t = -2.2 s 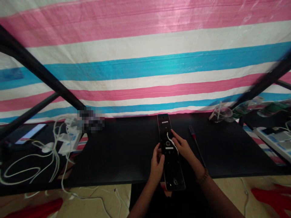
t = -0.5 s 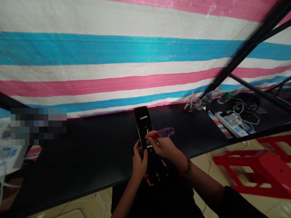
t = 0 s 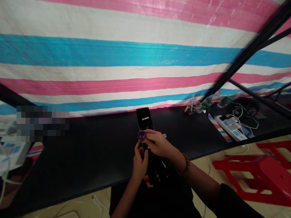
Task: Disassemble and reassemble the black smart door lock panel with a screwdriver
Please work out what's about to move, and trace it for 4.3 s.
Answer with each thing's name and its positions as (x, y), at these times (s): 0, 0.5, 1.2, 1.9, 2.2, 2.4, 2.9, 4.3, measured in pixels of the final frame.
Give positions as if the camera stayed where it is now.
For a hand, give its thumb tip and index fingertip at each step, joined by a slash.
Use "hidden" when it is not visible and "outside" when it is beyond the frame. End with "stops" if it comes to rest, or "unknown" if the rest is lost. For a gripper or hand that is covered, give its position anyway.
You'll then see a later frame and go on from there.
purple-handled screwdriver: (142, 138) (147, 134) (148, 133) (142, 133) (146, 132) (147, 133) (157, 128) (151, 97)
short white cable: (155, 146) (162, 163) (163, 164) (164, 164) (163, 163) (164, 163) (163, 159) (159, 146)
left hand: (147, 150)/(140, 141) (146, 150)/(140, 141) (144, 143)/(143, 138) (145, 143)/(144, 139) (145, 143)/(144, 138) (145, 143)/(144, 138) (145, 142)/(143, 139) (148, 149)/(140, 139)
right hand: (143, 140)/(139, 144) (143, 138)/(138, 139) (141, 137)/(141, 136) (142, 137)/(137, 139) (142, 137)/(139, 137) (144, 136)/(138, 136) (152, 132)/(146, 131) (148, 100)/(148, 101)

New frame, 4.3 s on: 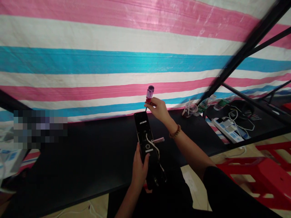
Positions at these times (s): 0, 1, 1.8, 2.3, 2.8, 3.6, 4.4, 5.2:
purple-handled screwdriver: (148, 102) (151, 101) (153, 101) (151, 100) (150, 101) (165, 124) (173, 132) (177, 132)
short white cable: (157, 150) (157, 150) (157, 149) (157, 149) (157, 149) (157, 150) (157, 150) (160, 157)
right hand: (145, 105)/(145, 105) (146, 103)/(148, 102) (147, 104)/(144, 102) (147, 103)/(146, 102) (147, 103)/(147, 103) (161, 126)/(160, 126) (172, 133)/(171, 134) (147, 133)/(142, 133)

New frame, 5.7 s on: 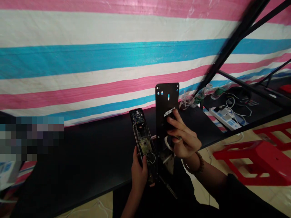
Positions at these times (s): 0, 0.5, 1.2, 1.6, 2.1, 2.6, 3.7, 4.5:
black metal back plate: (167, 143) (158, 144) (151, 146) (146, 151) (135, 156) (139, 156) (158, 132) (173, 133)
short white cable: (169, 147) (159, 146) (164, 156) (150, 143) (156, 113) (165, 109) (166, 125) (166, 125)
left hand: (145, 156)/(136, 148) (150, 149)/(152, 141) (149, 144)/(147, 137) (146, 149)/(143, 140) (135, 154)/(131, 145) (138, 154)/(136, 146) (158, 142)/(155, 134) (144, 145)/(145, 141)
right hand: (172, 142)/(165, 136) (160, 132)/(154, 131) (150, 126)/(148, 129) (159, 106)/(160, 111) (160, 97)/(162, 101) (165, 93)/(165, 97) (162, 141)/(161, 132) (176, 129)/(175, 126)

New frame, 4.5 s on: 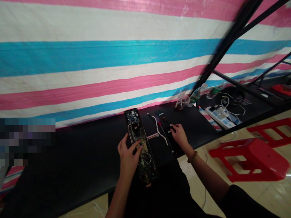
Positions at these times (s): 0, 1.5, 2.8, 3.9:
left hand: (140, 146)/(140, 142) (130, 126)/(130, 125) (134, 149)/(131, 143) (137, 151)/(132, 143)
right hand: (172, 129)/(171, 126) (140, 128)/(137, 124) (134, 139)/(134, 138) (140, 128)/(137, 126)

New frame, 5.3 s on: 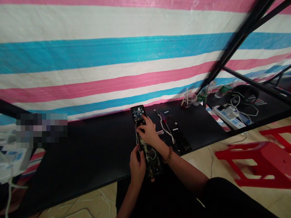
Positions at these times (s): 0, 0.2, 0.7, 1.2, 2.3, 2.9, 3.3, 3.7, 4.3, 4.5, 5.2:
black smart door lock body: (147, 145) (147, 144) (145, 144) (146, 143) (145, 140) (145, 139) (145, 139) (144, 139) (145, 141) stops
left hand: (141, 151)/(139, 146) (141, 152)/(139, 146) (141, 153)/(139, 147) (140, 155)/(139, 146) (138, 156)/(137, 146) (138, 158)/(138, 147) (138, 158)/(137, 146) (138, 157)/(138, 147) (141, 154)/(140, 150) stops
right hand: (137, 130)/(136, 130) (137, 131)/(134, 130) (150, 130)/(150, 120) (149, 130)/(148, 123) (148, 127)/(146, 121) (147, 125)/(145, 120) (147, 125)/(145, 120) (147, 125)/(145, 120) (147, 127)/(146, 121) (148, 128)/(147, 122) (149, 130)/(148, 123)

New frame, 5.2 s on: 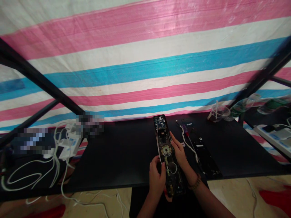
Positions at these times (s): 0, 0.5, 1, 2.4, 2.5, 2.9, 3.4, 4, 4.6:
black smart door lock body: (167, 153) (167, 151) (167, 149) (167, 151) (167, 151) (167, 152) (167, 152) (166, 149) (166, 146)
right hand: (171, 141)/(170, 133) (169, 136)/(168, 130) (168, 133)/(166, 129) (170, 137)/(169, 130) (170, 137)/(169, 130) (171, 139)/(170, 131) (171, 139)/(170, 132) (169, 134)/(168, 128) (169, 132)/(167, 128)

